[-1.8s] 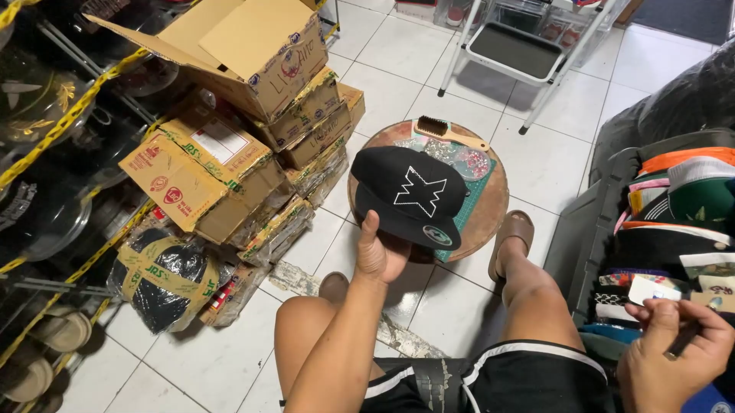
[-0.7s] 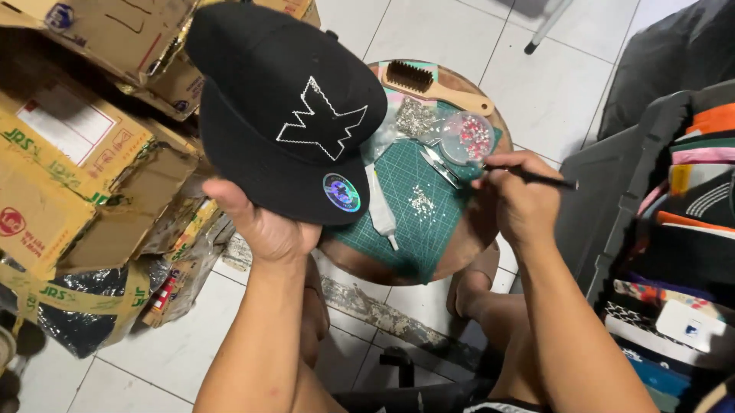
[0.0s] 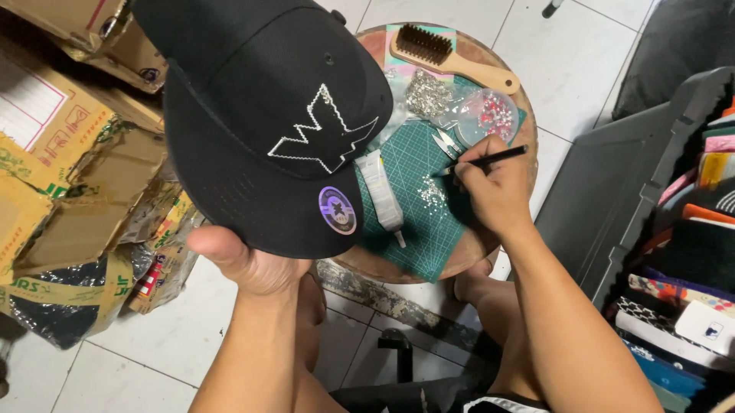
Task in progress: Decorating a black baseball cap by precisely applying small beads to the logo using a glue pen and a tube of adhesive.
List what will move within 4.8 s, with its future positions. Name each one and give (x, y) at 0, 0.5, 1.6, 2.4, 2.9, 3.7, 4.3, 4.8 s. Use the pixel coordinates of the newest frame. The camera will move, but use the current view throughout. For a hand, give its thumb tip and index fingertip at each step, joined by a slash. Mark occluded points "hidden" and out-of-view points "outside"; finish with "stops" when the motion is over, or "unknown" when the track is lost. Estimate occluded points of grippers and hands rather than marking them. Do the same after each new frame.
black baseball cap: (270, 115) (276, 120) (281, 126) (314, 128) (418, 202) (440, 226) stops
black pen with blue tip: (482, 161) (506, 178) (485, 188) (522, 174) (602, 195) (589, 249) (578, 258) (593, 257)
left hand: (195, 234)/(242, 116) (199, 236)/(247, 122) (207, 231)/(249, 124) (247, 217)/(291, 133) (367, 252)/(393, 166) (394, 281)/(417, 197) (398, 285)/(415, 198) (395, 278)/(414, 197)
right hand: (460, 164)/(460, 159) (483, 186)/(478, 177) (465, 193)/(461, 187) (501, 176)/(496, 172) (585, 197)/(571, 188) (539, 229)/(543, 234) (532, 234)/(531, 236) (545, 235)/(544, 237)

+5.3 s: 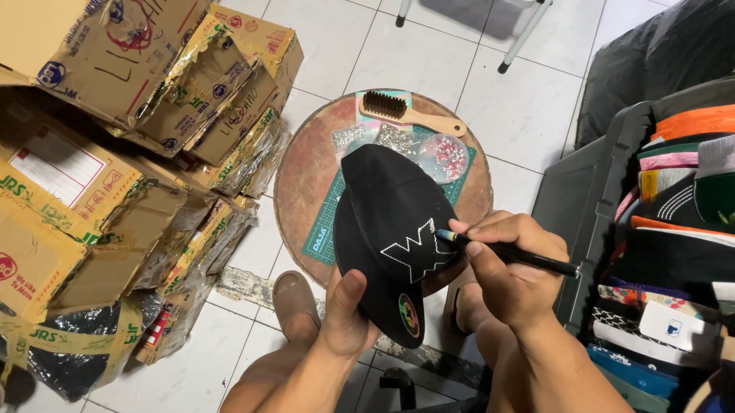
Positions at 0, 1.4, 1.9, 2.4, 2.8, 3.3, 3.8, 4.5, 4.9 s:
black baseball cap: (390, 237) (392, 235) (393, 235) (392, 234) (392, 232) (393, 231) (337, 176) (332, 179) (293, 168)
black pen with blue tip: (506, 252) (503, 260) (503, 260) (522, 253) (503, 261) (511, 256) (558, 211) (549, 196) (528, 192)
left hand: (358, 272)/(379, 216) (367, 277)/(382, 219) (371, 281)/(383, 217) (359, 273)/(380, 231) (364, 273)/(381, 229) (367, 275)/(380, 221) (311, 229)/(314, 178) (310, 224)/(318, 174) (290, 233)/(285, 176)
right hand: (471, 238)/(472, 240) (466, 243)/(471, 249) (466, 244)/(470, 250) (486, 243)/(487, 243) (467, 245)/(471, 249) (471, 244)/(474, 248) (538, 210)/(540, 205) (530, 195)/(531, 192) (511, 192)/(507, 188)

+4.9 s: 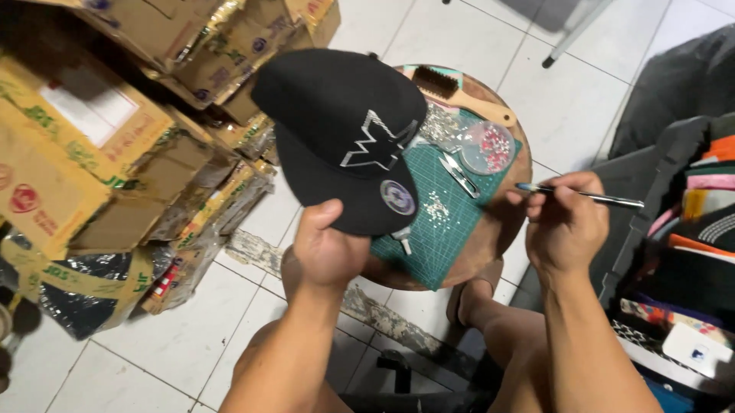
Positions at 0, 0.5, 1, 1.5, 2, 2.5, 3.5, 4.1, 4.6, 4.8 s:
black baseball cap: (342, 135) (318, 129) (321, 128) (321, 139) (320, 142) (324, 143) (348, 142) (418, 186) (438, 205) (414, 192)
black pen with blue tip: (580, 195) (509, 188) (496, 190) (496, 195) (487, 207) (482, 209) (520, 189) (567, 193) (571, 202) (545, 179)
left hand: (331, 204)/(330, 144) (292, 188)/(312, 136) (290, 178)/(308, 133) (318, 206)/(324, 149) (331, 220)/(330, 153) (337, 220)/(333, 151) (356, 225)/(354, 154) (418, 232)/(403, 182) (435, 257)/(420, 193) (405, 244)/(399, 191)
right hand: (560, 192)/(557, 187) (488, 190)/(487, 183) (475, 192)/(475, 187) (476, 201)/(473, 192) (469, 211)/(466, 205) (466, 213)/(462, 206) (515, 192)/(501, 188) (574, 197)/(554, 186) (556, 203)/(554, 196) (573, 183)/(555, 174)

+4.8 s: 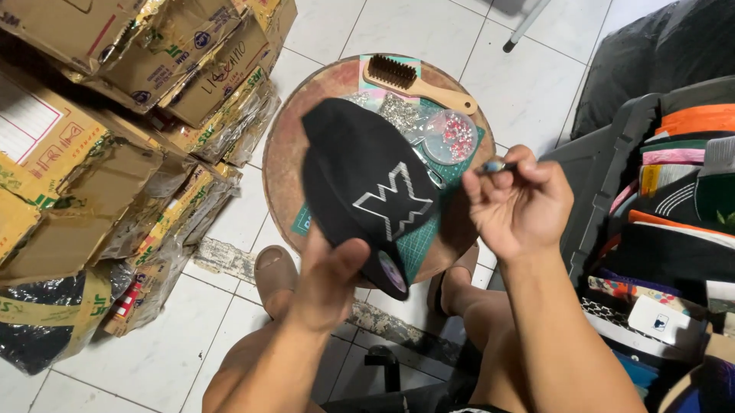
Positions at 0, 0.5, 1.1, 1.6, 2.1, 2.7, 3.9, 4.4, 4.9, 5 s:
black baseball cap: (369, 189) (306, 174) (289, 164) (282, 165) (285, 167) (289, 169) (352, 188) (383, 199) stops
black pen with blue tip: (501, 166) (506, 162) (466, 181) (453, 191) (445, 197) (444, 199) (513, 181) (515, 191) (505, 200) (505, 201)
left hand: (361, 245)/(355, 189) (288, 226)/(287, 163) (270, 226)/(278, 163) (269, 228)/(273, 155) (278, 233)/(277, 156) (283, 235)/(282, 153) (338, 244)/(333, 171) (384, 254)/(367, 180) (392, 258)/(368, 177) (392, 258)/(366, 176)
right hand: (527, 169)/(510, 161) (511, 160)/(497, 156) (445, 193)/(441, 185) (437, 198)/(432, 189) (430, 203)/(423, 196) (427, 204)/(422, 198) (509, 183)/(496, 179) (495, 194)/(490, 187) (470, 197)/(475, 192) (471, 195)/(474, 192)

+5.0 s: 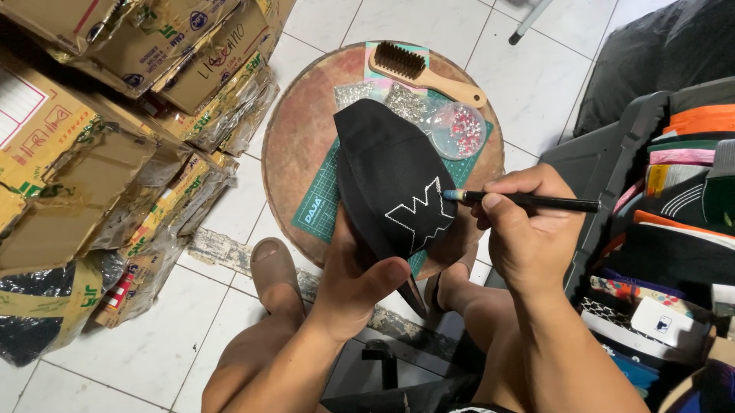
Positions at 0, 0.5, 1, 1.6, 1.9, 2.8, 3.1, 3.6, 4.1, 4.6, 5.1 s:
black pen with blue tip: (520, 201) (519, 204) (536, 214) (527, 223) (527, 224) (528, 223) (528, 223) (530, 222) (527, 223) (561, 223) (555, 192)
left hand: (403, 259)/(374, 171) (406, 264)/(376, 169) (384, 267)/(382, 204) (390, 271)/(391, 219) (392, 272)/(388, 203) (395, 274)/(389, 203) (393, 273)/(385, 208) (392, 274)/(390, 215) (392, 273)/(392, 213) (365, 265)/(387, 231) (376, 255)/(403, 188)
right hand: (484, 193)/(487, 190) (481, 194)/(486, 193) (500, 205)/(507, 201) (493, 208)/(497, 210) (492, 209)/(496, 209) (494, 207)/(497, 211) (496, 209)/(498, 211) (495, 208)/(502, 210) (493, 208)/(500, 212) (530, 218)/(533, 214) (546, 194)/(537, 185)

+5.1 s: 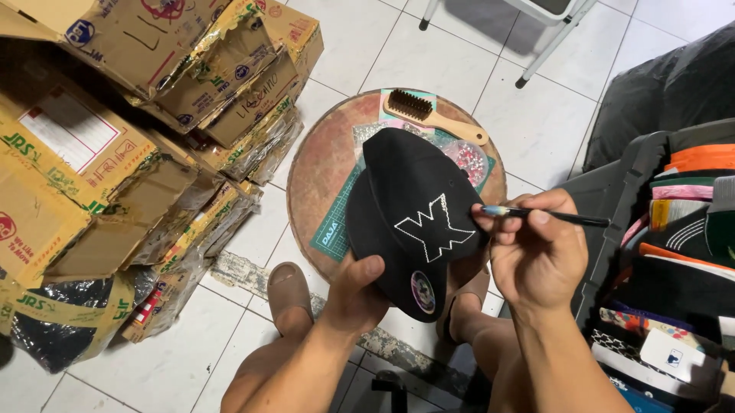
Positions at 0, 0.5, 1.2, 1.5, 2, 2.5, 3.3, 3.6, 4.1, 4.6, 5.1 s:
black baseball cap: (413, 218) (295, 168) (287, 164) (285, 168) (284, 172) (287, 173) (294, 172) (314, 166) (331, 171) (331, 174) (379, 197)
black pen with blue tip: (546, 216) (550, 201) (475, 203) (469, 209) (464, 213) (460, 216) (484, 199) (477, 205) (470, 206) (478, 203) (505, 201)
left hand: (386, 266)/(411, 209) (254, 223)/(261, 169) (263, 221)/(255, 170) (266, 226)/(255, 172) (267, 232)/(255, 169) (272, 236)/(263, 169) (278, 237)/(275, 167) (297, 238)/(299, 178) (326, 242)/(324, 173) (331, 245)/(319, 173) (378, 258)/(362, 193)
right hand: (537, 217)/(529, 209) (525, 204)/(530, 191) (454, 207)/(453, 200) (448, 215)/(448, 208) (446, 216)/(444, 212) (443, 217)/(441, 214) (472, 202)/(471, 201) (488, 201)/(480, 204) (487, 200)/(472, 201) (484, 199)/(471, 203) (530, 192)/(511, 191)

